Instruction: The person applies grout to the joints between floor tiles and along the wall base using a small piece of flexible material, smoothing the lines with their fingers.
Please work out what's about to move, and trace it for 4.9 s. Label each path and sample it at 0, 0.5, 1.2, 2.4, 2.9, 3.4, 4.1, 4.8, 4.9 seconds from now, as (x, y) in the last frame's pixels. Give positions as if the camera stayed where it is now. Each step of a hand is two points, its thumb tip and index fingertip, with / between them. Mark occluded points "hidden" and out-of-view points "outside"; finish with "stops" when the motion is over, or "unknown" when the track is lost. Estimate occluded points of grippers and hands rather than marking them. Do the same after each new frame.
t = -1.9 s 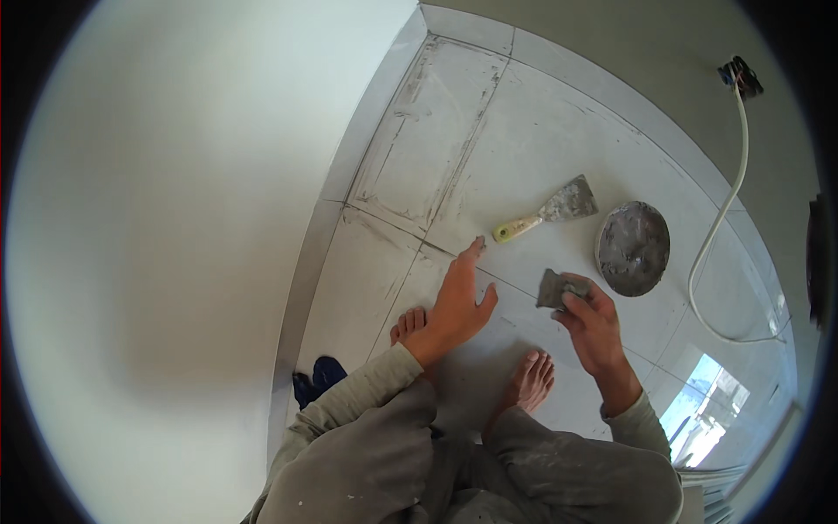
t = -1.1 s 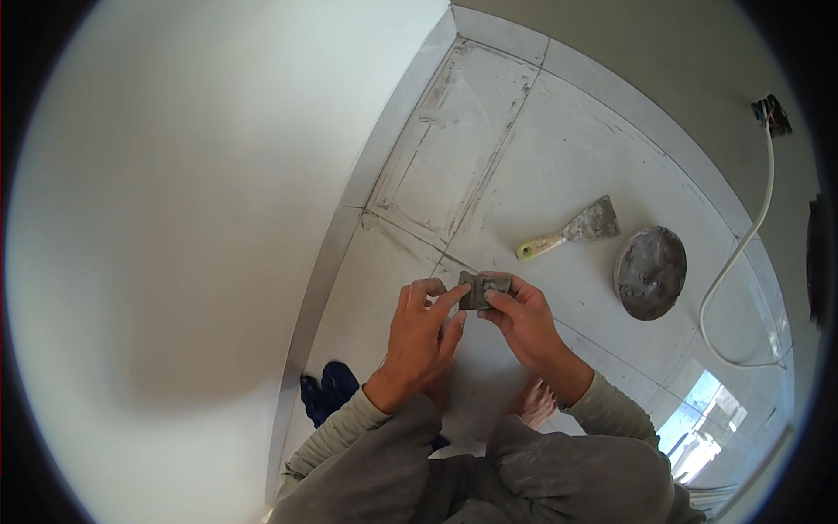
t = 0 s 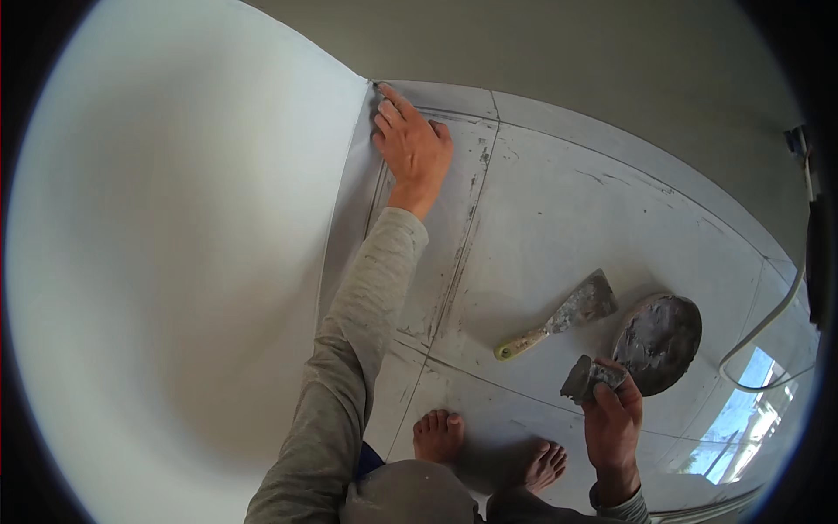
small grout-covered flexible spreader: (591, 380) (594, 373) (586, 376) (585, 378) (583, 375) (581, 380) (541, 301) (566, 322) (560, 324)
left hand: (435, 128)/(384, 90) (431, 119)/(371, 87) (427, 132)/(391, 107) (416, 112)/(399, 99) (425, 124)/(373, 89) (411, 136)/(370, 94) (476, 314)/(528, 302) (512, 354)/(522, 314) (520, 355)/(529, 317)
right hand: (601, 387)/(600, 358) (605, 380)/(603, 353) (596, 382)/(595, 354) (596, 387)/(596, 359) (592, 384)/(593, 356) (591, 386)/(592, 358) (556, 306)/(548, 274) (573, 333)/(575, 299) (568, 335)/(572, 300)

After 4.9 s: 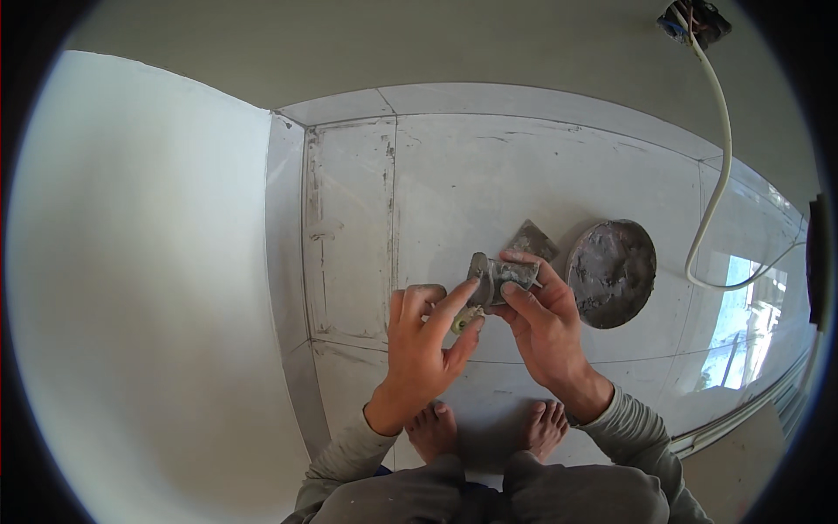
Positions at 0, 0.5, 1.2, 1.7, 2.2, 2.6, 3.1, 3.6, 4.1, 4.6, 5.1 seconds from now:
small grout-covered flexible spreader: (500, 279) (529, 260) (538, 270) (539, 268) (542, 274) (543, 274) (546, 278) (548, 280) (552, 279) stops
left hand: (472, 321)/(466, 280) (363, 215)/(363, 204) (299, 124)/(295, 127) (324, 116)/(311, 108) (344, 148)/(296, 125) (335, 147)/(289, 119) (336, 142)/(288, 122) (338, 143)/(301, 127) (337, 144)/(308, 131) (355, 139)/(331, 129) (325, 161)/(304, 130)
right hand: (511, 287)/(505, 254) (541, 267)/(533, 237) (549, 273)/(541, 244) (551, 274)/(543, 245) (553, 279)/(544, 249) (553, 279)/(546, 249) (557, 283)/(550, 254) (558, 287)/(552, 257) (560, 287)/(554, 256) (566, 285)/(560, 255) (566, 284)/(561, 255)

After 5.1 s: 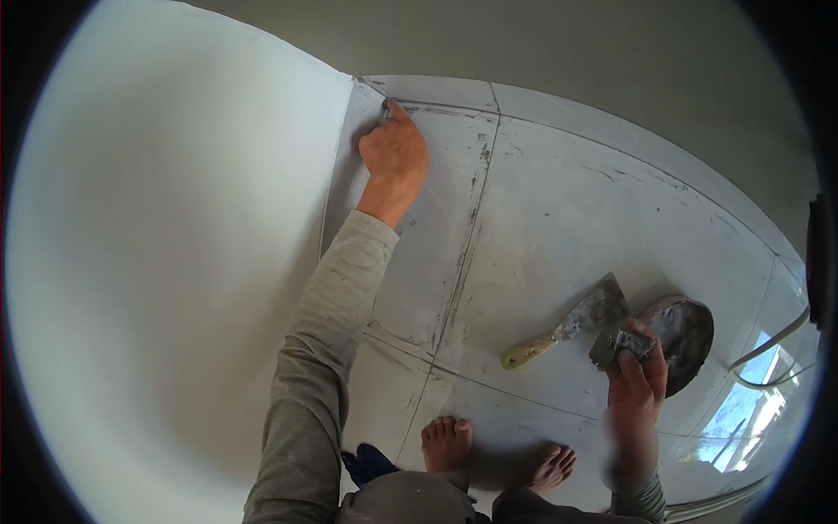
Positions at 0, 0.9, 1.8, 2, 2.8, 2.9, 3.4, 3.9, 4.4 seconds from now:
small grout-covered flexible spreader: (621, 346) (626, 356) (617, 371) (617, 370) (571, 338) (575, 345) (597, 353) (591, 357) (605, 354)
left hand: (404, 142)/(386, 102) (402, 121)/(391, 106) (430, 142)/(412, 123) (415, 124)/(408, 118) (522, 362)/(573, 325) (516, 368)/(566, 334) (523, 372)/(551, 331) (417, 106)/(400, 98) (437, 91)/(388, 80)
right hand: (627, 354)/(631, 321) (633, 366)/(638, 333) (623, 379)/(631, 346) (623, 378)/(631, 345) (587, 348)/(579, 312) (588, 354)/(578, 319) (608, 363)/(605, 325) (601, 367)/(601, 332) (615, 364)/(616, 327)

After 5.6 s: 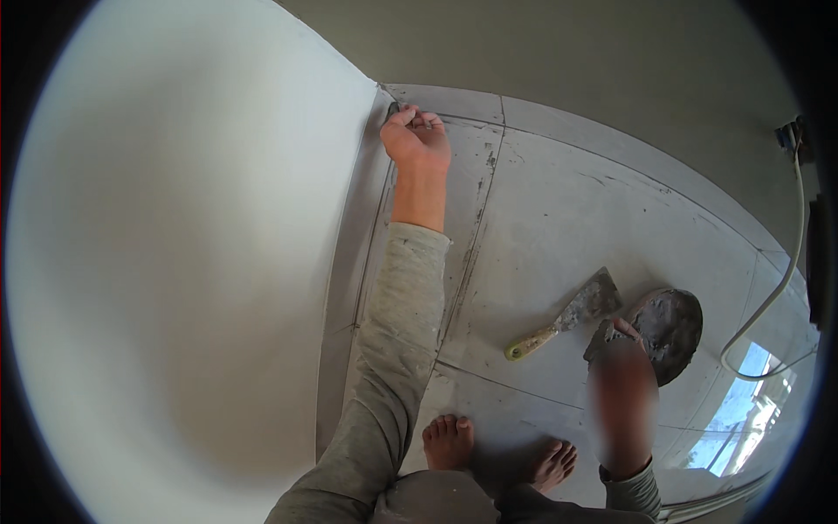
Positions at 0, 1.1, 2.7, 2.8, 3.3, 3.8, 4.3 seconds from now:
small grout-covered flexible spreader: (604, 341) (609, 345) (614, 349) (617, 350) (623, 356) (616, 354) (616, 358)
left hand: (411, 110)/(403, 105) (427, 125)/(381, 92) (417, 137)/(403, 113) (416, 138)/(404, 117) (407, 163)/(401, 154) (411, 152)/(409, 118) (409, 166)/(405, 148)
right hand: (619, 352)/(620, 320) (618, 354)/(619, 322) (623, 356)/(625, 324) (626, 358)/(628, 325) (630, 364)/(634, 331) stops

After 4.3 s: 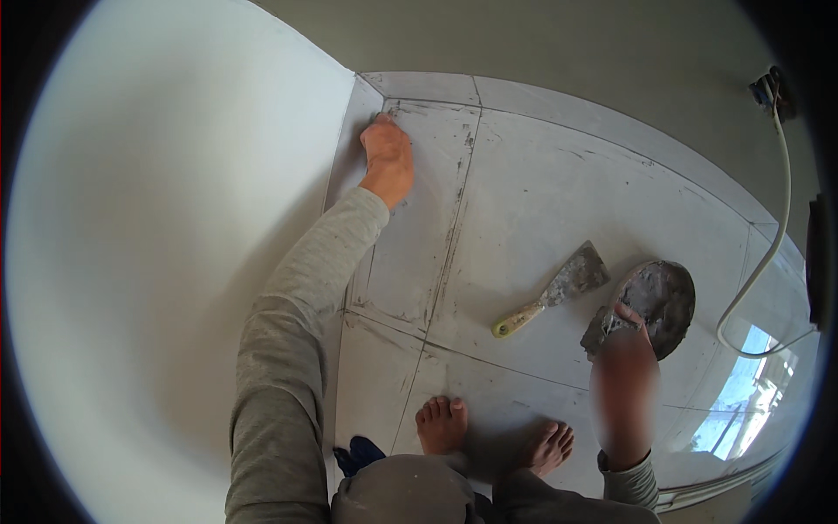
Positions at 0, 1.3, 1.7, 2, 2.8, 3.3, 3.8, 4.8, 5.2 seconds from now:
small grout-covered flexible spreader: (604, 331) (499, 331) (429, 317) (393, 302) (421, 296) (432, 310) (410, 325) (423, 333) (437, 324)
left hand: (389, 154)/(385, 136) (380, 346)/(351, 314) (397, 338)/(368, 305) (436, 367)/(417, 327) (417, 341)/(384, 308) (458, 372)/(440, 337) (373, 348)/(364, 321) (398, 372)/(401, 356) (356, 329)/(356, 320)
right hand: (617, 340)/(618, 305) (510, 339)/(503, 307) (431, 321)/(422, 293) (397, 308)/(382, 293) (423, 299)/(411, 286) (434, 315)/(424, 298) (410, 327)/(404, 312) (429, 331)/(422, 321) (442, 326)/(436, 313)

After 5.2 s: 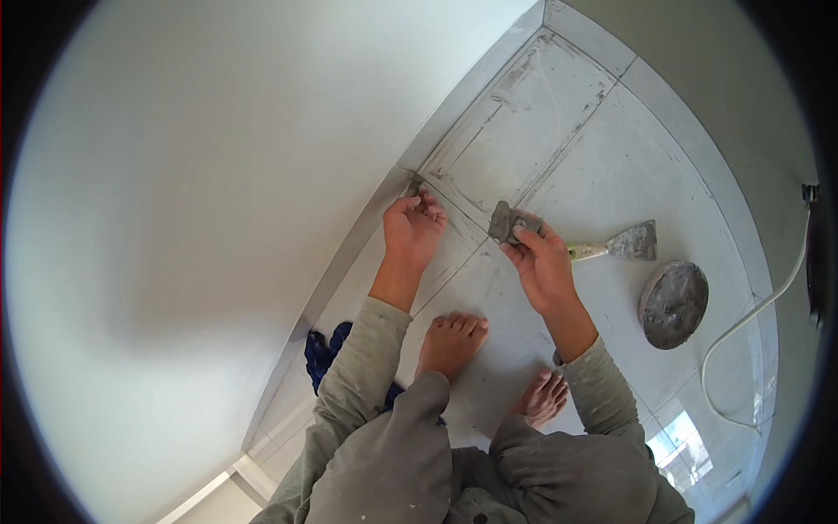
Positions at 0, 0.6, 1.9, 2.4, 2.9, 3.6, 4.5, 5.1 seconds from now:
small grout-covered flexible spreader: (513, 224) (513, 229) (426, 178) (399, 205) (411, 205) (397, 207) (437, 181) (452, 214)
dark blue cloth: (327, 354) (327, 354) (327, 354) (327, 354) (327, 354) (327, 354) (327, 354) (333, 394)
left hand: (416, 201)/(418, 193) (395, 189)/(398, 178) (363, 352)/(352, 319) (346, 370)/(331, 344) (350, 369)/(336, 344) (350, 369)/(336, 345) (362, 371)/(330, 354) (333, 409)/(308, 422)
right hand: (520, 228)/(516, 215) (521, 233)/(516, 218) (423, 184)/(434, 171) (401, 212)/(407, 193) (409, 204)/(418, 185) (400, 210)/(407, 189) (424, 194)/(437, 171) (452, 223)/(458, 205)

